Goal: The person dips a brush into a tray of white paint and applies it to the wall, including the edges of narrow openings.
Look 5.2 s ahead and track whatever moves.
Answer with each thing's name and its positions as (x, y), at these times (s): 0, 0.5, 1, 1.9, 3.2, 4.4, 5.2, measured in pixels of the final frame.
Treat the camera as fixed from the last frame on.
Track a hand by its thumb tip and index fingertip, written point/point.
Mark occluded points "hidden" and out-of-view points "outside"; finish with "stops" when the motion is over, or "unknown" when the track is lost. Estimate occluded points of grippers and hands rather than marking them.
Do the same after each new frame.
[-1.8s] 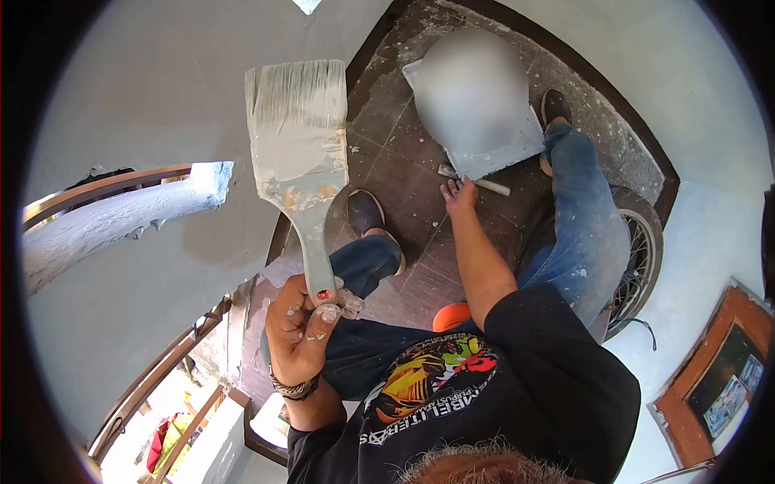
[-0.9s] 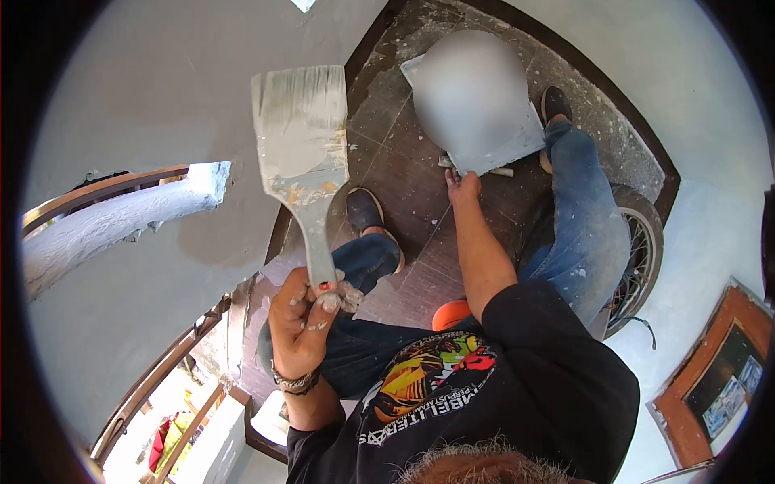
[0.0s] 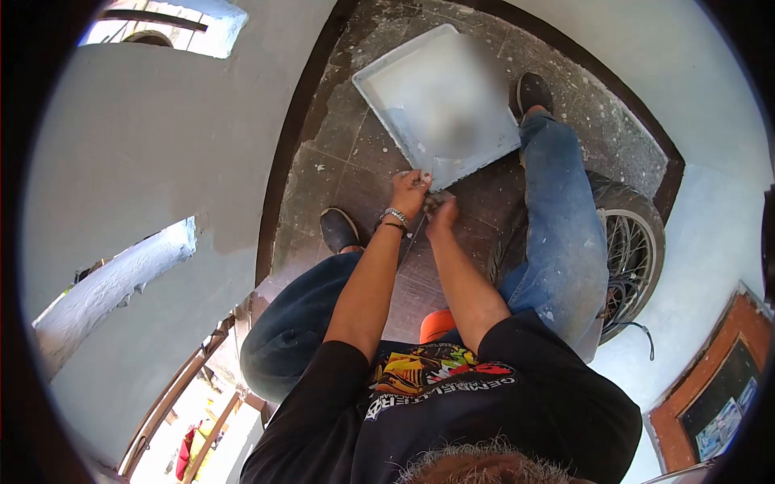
wide paintbrush with orange-tipped handle: (438, 140) (433, 135) (435, 129) (422, 167) (437, 341) (449, 192) (442, 66)
left hand: (426, 177)/(424, 176) (425, 170)/(418, 173) (426, 170)/(422, 174) (433, 221)/(433, 219) (442, 357)/(447, 345) (449, 420)/(434, 378) (327, 332)/(333, 333)
right hand: (444, 191)/(435, 189) (415, 198)/(409, 193) (434, 179)/(428, 172) (410, 333)/(423, 314) (489, 336)/(519, 309) (436, 200)/(450, 174) (442, 62)/(441, 63)

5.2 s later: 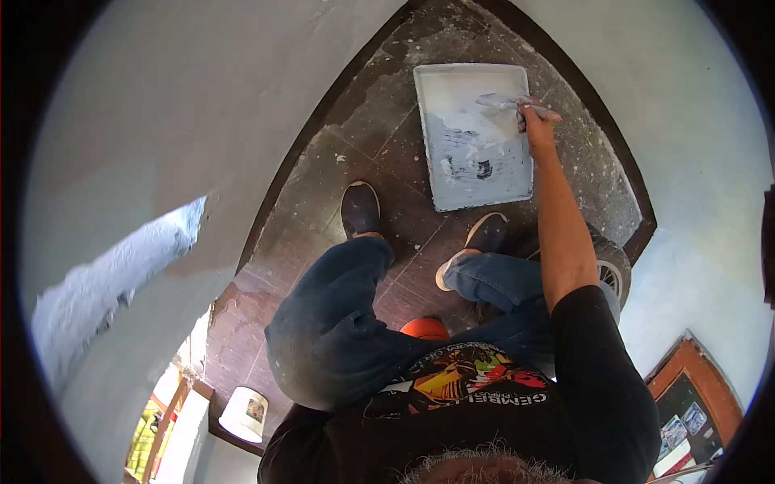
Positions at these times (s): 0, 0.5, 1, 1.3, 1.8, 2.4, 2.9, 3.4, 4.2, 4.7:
wide paintbrush with orange-tipped handle: (515, 105) (504, 85) (500, 104) (479, 115) (505, 130) (498, 134) (510, 139) (516, 148) (415, 17) (430, 2)
left hand: (315, 333)/(320, 334) (299, 333)/(302, 331) (297, 275)/(298, 269) (293, 299)/(292, 288) (226, 424)/(182, 397) (480, 280)/(501, 239) (487, 287)/(512, 245) (481, 286)/(505, 245) (507, 285)/(518, 256) (504, 273)/(510, 250)
right hand: (518, 102)/(514, 102) (508, 82)/(505, 85) (503, 101)/(503, 100) (474, 115)/(481, 109) (538, 127)/(517, 128) (504, 138)/(501, 134) (508, 142)/(508, 135) (524, 153)/(523, 143) (426, 20)/(415, 17) (448, 6)/(434, 4)

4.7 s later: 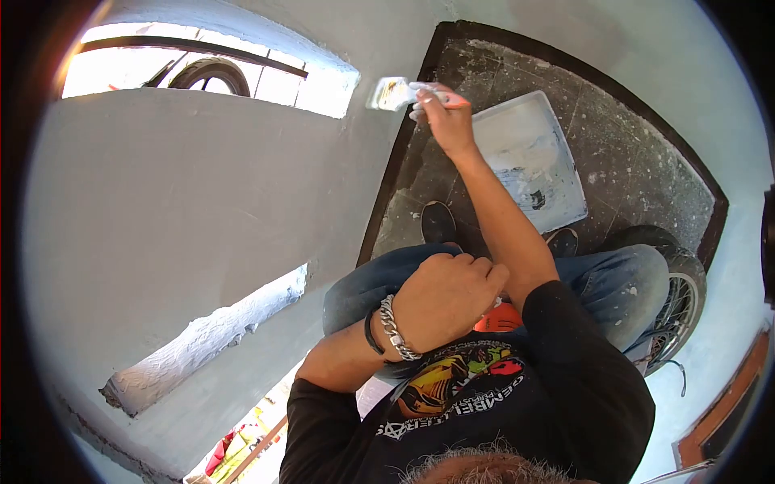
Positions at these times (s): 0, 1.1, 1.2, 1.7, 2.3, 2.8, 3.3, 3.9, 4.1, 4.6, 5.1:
wide paintbrush with orange-tipped handle: (409, 94) (407, 102) (413, 101) (407, 94) (425, 114) (425, 102) (420, 87) (395, 37) (414, 72) (429, 112) (428, 133)
left hand: (488, 301)/(487, 284) (481, 304)/(482, 285) (481, 304)/(484, 283) (481, 308)/(483, 287) (479, 307)/(479, 288) (476, 304)/(476, 283) (476, 291)/(471, 273) (477, 292)/(471, 272) (476, 294)/(471, 275) stops
right hand: (421, 93)/(414, 93) (435, 109)/(422, 100) (439, 108)/(427, 99) (435, 104)/(423, 94) (446, 119)/(439, 114) (438, 105)/(434, 100) (428, 83)/(424, 83) (428, 45)/(418, 36) (437, 77)/(430, 72) (435, 121)/(435, 118) (436, 146)/(437, 139)

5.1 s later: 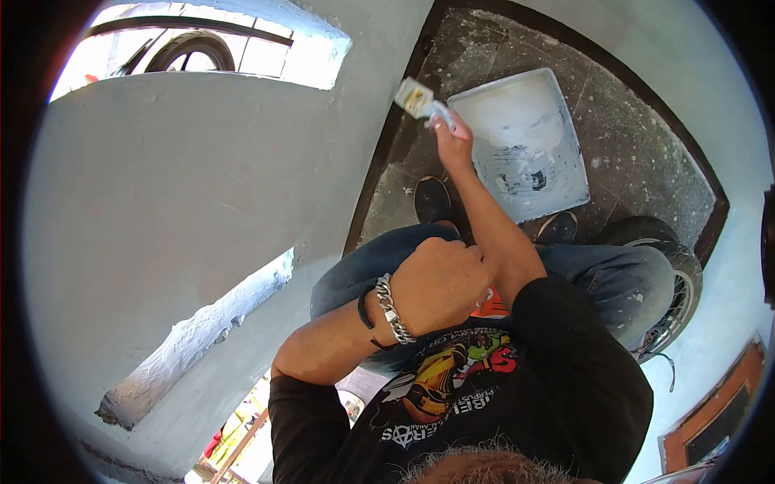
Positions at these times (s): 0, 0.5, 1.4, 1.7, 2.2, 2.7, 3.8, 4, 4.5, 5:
wide paintbrush with orange-tipped handle: (425, 105) (404, 140) (417, 114) (400, 92) (425, 104) (432, 73) (415, 84) (389, 92) (422, 92) (440, 79)
left hand: (475, 293)/(476, 274) (480, 291)/(482, 271) (486, 293)/(489, 270) (488, 291)/(490, 268) (484, 291)/(490, 263) (483, 292)/(484, 272) (484, 289)/(486, 268) (486, 293)/(486, 275) (479, 306)/(480, 290) (484, 299)/(483, 285)
right hand: (434, 120)/(435, 112) (413, 149)/(415, 138) (423, 124)/(424, 116) (404, 98)/(405, 91) (431, 116)/(435, 109) (436, 84)/(439, 78) (421, 89)/(422, 82) (398, 101)/(397, 92) (436, 99)/(433, 90) (446, 89)/(447, 83)

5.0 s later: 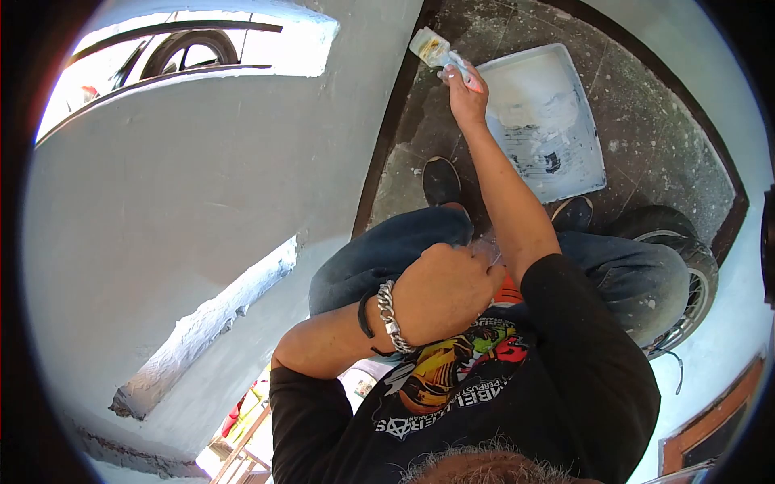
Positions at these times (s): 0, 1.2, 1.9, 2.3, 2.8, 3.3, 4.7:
wide paintbrush with orange-tipped handle: (442, 57) (423, 87) (407, 133) (442, 79) (421, 113) (436, 45) (402, 135)
right hand: (448, 67)/(450, 60) (431, 97)/(431, 92) (415, 144)/(416, 136) (449, 93)/(449, 85) (433, 120)/(428, 112) (443, 53)/(446, 49) (407, 149)/(410, 135)

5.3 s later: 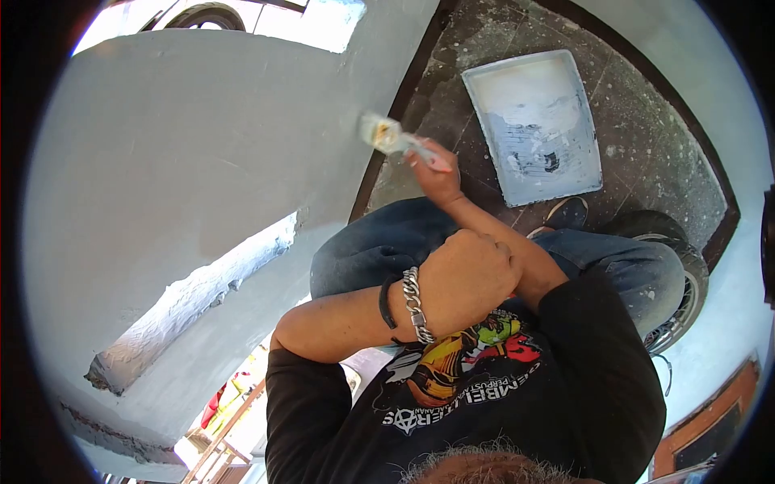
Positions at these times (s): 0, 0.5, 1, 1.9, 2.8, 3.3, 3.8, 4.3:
wide paintbrush with orange-tipped handle: (398, 142) (402, 122) (409, 131) (427, 77) outside outside (572, 33) (541, 109)
left hand: (487, 287)/(496, 270) (483, 291)/(493, 273) (482, 293)/(492, 275) (486, 290)/(490, 273) (510, 268)/(512, 256) (496, 239)/(492, 226) (466, 188)/(456, 170) (469, 173)/(451, 160)
right hand: (409, 154)/(409, 141) (414, 131)/(412, 121) (416, 140)/(415, 132) (433, 80)/(434, 76) outside outside (622, 56)/(609, 58) (550, 112)/(549, 113)

